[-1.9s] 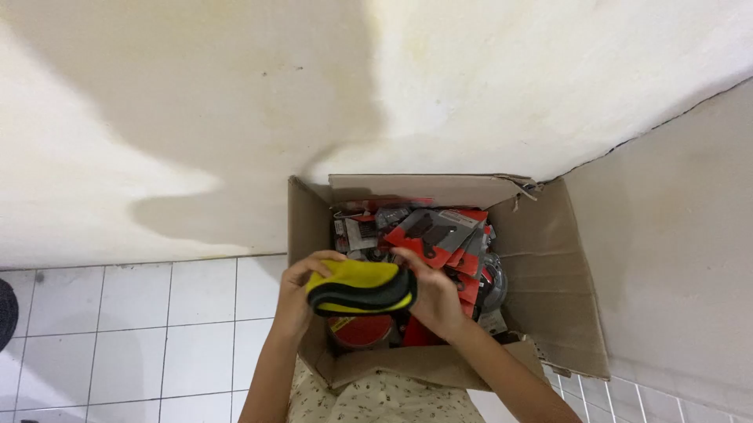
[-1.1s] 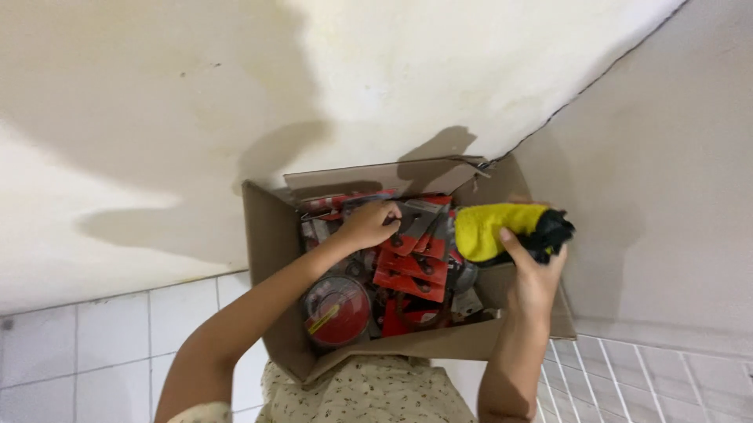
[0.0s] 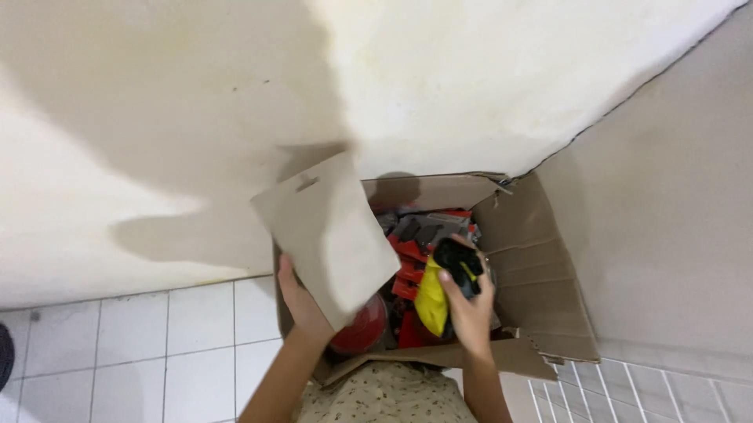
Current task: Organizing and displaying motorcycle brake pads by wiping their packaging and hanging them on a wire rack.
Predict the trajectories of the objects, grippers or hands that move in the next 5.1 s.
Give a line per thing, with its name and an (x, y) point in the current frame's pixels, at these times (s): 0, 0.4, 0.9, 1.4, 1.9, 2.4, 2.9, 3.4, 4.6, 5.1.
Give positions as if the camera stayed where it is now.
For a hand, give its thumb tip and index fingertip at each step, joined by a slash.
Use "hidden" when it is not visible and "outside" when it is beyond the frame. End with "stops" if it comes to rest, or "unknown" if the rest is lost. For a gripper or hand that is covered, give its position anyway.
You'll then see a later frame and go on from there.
yellow and dark gray cloth: (447, 282) (335, 346) (351, 285) (355, 254) (273, 280) (305, 238) (374, 248) (382, 293) (348, 275) (345, 258)
red and gray brake pad package: (327, 240) (304, 244) (314, 256) (327, 278) (352, 274) (330, 287) (323, 279) (297, 271) (348, 282) (344, 289)
left hand: (295, 255)/(331, 233) (264, 283)/(307, 251) (287, 282)/(331, 257) (294, 293)/(328, 263) (322, 297)/(353, 279) (289, 295)/(331, 273) (307, 315)/(316, 294) (264, 295)/(285, 262) (323, 297)/(357, 275) (318, 301)/(354, 290)
right hand: (438, 272)/(451, 242) (337, 338)/(336, 319) (348, 293)/(352, 276) (351, 262)/(365, 239) (265, 290)/(257, 269) (305, 259)/(301, 224) (365, 249)/(373, 229) (367, 298)/(384, 278) (350, 283)/(339, 260) (342, 262)/(333, 247)

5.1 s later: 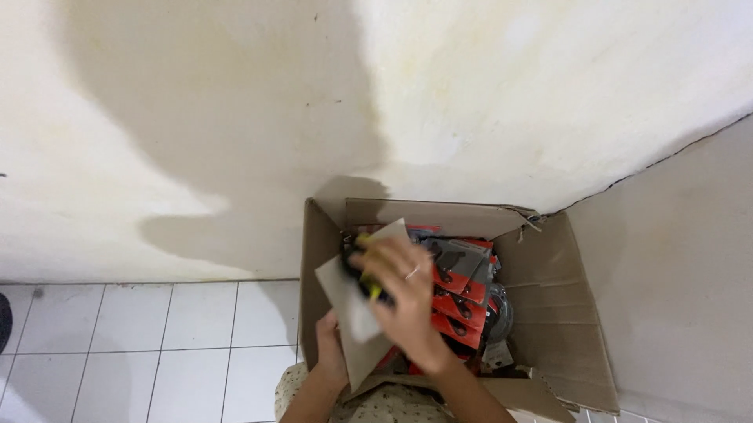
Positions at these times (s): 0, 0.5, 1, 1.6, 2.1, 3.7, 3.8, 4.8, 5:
yellow and dark gray cloth: (368, 270) (385, 252) (335, 309) (361, 295) (343, 347) (334, 295) (358, 268) (371, 339) (359, 320)
red and gray brake pad package: (368, 301) (362, 306) (370, 288) (349, 290) (336, 270) (371, 292) (371, 295) (337, 274) (337, 269)
left hand: (331, 310)/(367, 302) (334, 314)/(364, 292) (322, 302)/(358, 285) (292, 300)/(336, 268) (278, 290)/(319, 273) (355, 295)/(352, 274) (329, 304)/(361, 285) (282, 287)/(320, 261) (296, 296)/(330, 271)
right hand: (365, 273)/(359, 258) (383, 261)/(377, 237) (325, 317)/(317, 298) (361, 318)/(366, 293) (322, 371)/(323, 338) (331, 309)/(320, 276) (354, 285)/(345, 254) (370, 347)/(372, 320) (346, 341)/(348, 308)

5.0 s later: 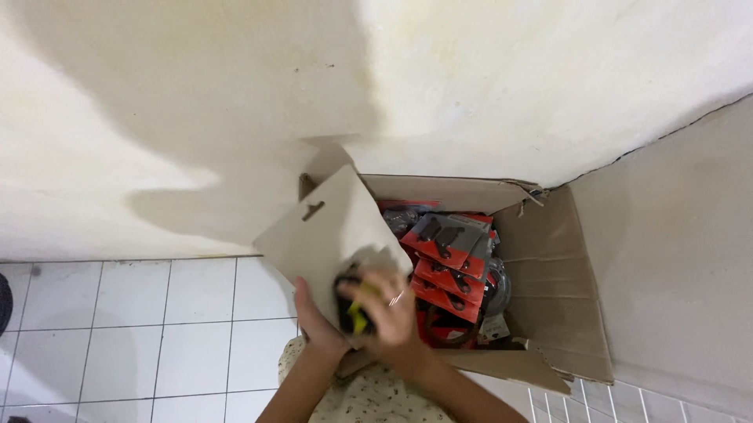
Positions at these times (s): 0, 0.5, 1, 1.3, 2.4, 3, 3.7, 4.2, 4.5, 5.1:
yellow and dark gray cloth: (356, 302) (344, 283) (365, 237) (342, 257) (352, 311) (353, 314) (400, 271) (353, 292) (385, 251) (391, 263)
red and gray brake pad package: (334, 251) (375, 271) (356, 280) (356, 275) (308, 248) (301, 245) (325, 254) (371, 263) (368, 277) (284, 259)
left hand: (293, 278)/(327, 253) (330, 289)/(349, 276) (317, 296)/(353, 282) (344, 303)/(357, 285) (260, 273)/(287, 246) (260, 271)/(292, 238) (288, 269)/(320, 239) (326, 288)/(348, 267) (360, 313)/(367, 285) (266, 313)/(281, 272)
right hand: (344, 323)/(345, 290) (323, 308)/(325, 271) (345, 242)/(345, 217) (345, 264)/(331, 234) (339, 340)/(328, 313) (344, 339)/(341, 301) (379, 282)/(388, 263) (350, 288)/(355, 252) (371, 248)/(379, 218) (382, 265)/(380, 241)

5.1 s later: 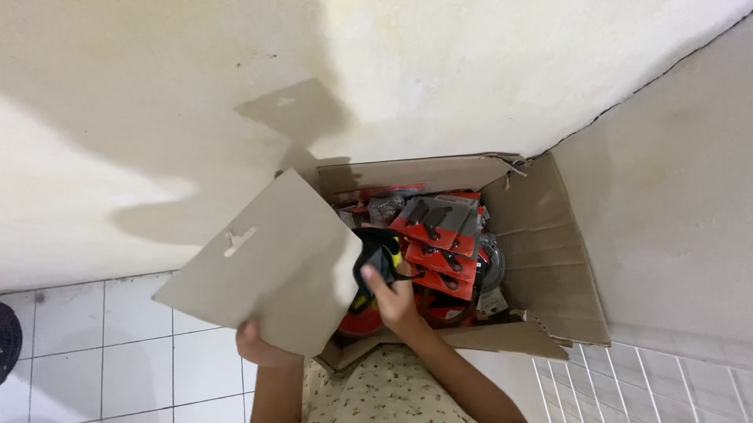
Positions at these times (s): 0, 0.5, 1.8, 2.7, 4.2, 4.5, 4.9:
yellow and dark gray cloth: (378, 261) (372, 346) (370, 276) (374, 320) (355, 244) (348, 219) (326, 259)
red and gray brake pad package: (271, 268) (294, 269) (324, 279) (287, 271) (342, 287) (351, 290) (344, 287)
left hand: (257, 324)/(269, 281) (290, 315)/(300, 227) (292, 304)/(314, 266) (243, 304)/(301, 216) (309, 311)/(332, 271) (306, 295)/(338, 268) (295, 280)/(342, 249)
right hand: (368, 264)/(364, 240) (356, 329)/(354, 319) (374, 289)/(365, 256) (367, 331)/(357, 304) (353, 257)/(349, 219) (325, 258)/(308, 228) (322, 275)/(313, 246)

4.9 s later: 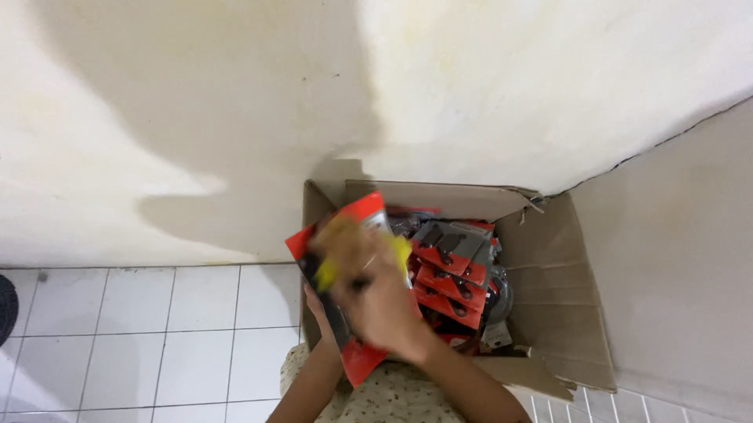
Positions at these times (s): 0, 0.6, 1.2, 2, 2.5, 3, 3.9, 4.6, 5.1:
yellow and dark gray cloth: (347, 255) (376, 225) (368, 246) (424, 237) (377, 257) (394, 273) (352, 297) (378, 319) (388, 326)
red and gray brake pad package: (356, 286) (366, 287) (369, 290) (376, 295) (377, 293) (357, 291) (341, 263) (313, 265) (305, 266)
left hand: (310, 274)/(357, 248) (317, 286)/(350, 265) (339, 297)/(376, 279) (335, 292)/(373, 272) (340, 292)/(370, 272) (301, 282)/(338, 262) (297, 277)/(346, 219) (279, 283)/(312, 212) (253, 279)/(294, 207)
right hand: (341, 271)/(337, 241) (362, 267)/(338, 226) (349, 257)/(349, 241) (414, 224)/(414, 214) (371, 245)/(371, 235) (382, 285)/(377, 273) (335, 316)/(333, 296) (358, 317)/(356, 303) (369, 325)/(367, 314)

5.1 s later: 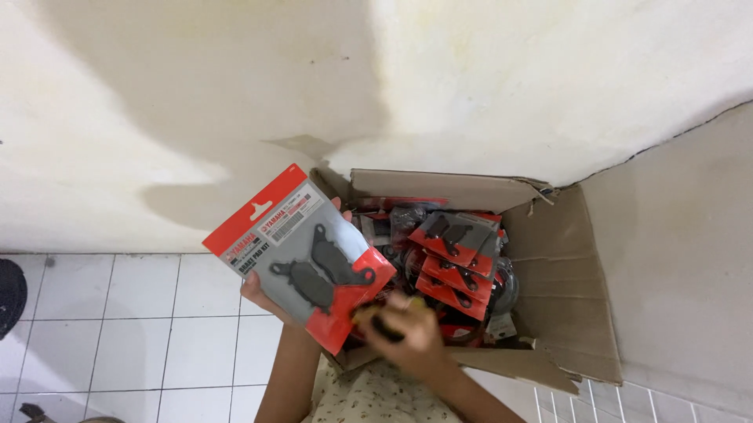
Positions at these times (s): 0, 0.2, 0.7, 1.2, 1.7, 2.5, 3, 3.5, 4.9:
yellow and dark gray cloth: (384, 321) (403, 285) (382, 278) (380, 283) (386, 228) (390, 261) (376, 264) (340, 302) (374, 248)
red and gray brake pad package: (301, 258) (308, 258) (329, 274) (350, 284) (357, 297) (339, 278) (319, 267) (356, 263) (332, 268)
left hand: (247, 272)/(291, 199) (263, 271)/(306, 201) (291, 276)/(336, 231) (294, 263)/(347, 244) (307, 288)/(341, 260) (314, 303)/(338, 273) (321, 316)/(331, 271) (382, 295)/(390, 230) (313, 292)/(326, 258)
right hand: (365, 319)/(363, 308) (389, 283)/(392, 273) (377, 276)/(375, 262) (371, 286)/(371, 268) (363, 235)/(363, 219) (388, 270)/(383, 248) (376, 280)/(369, 264) (321, 314)/(313, 297) (369, 259)/(362, 227)

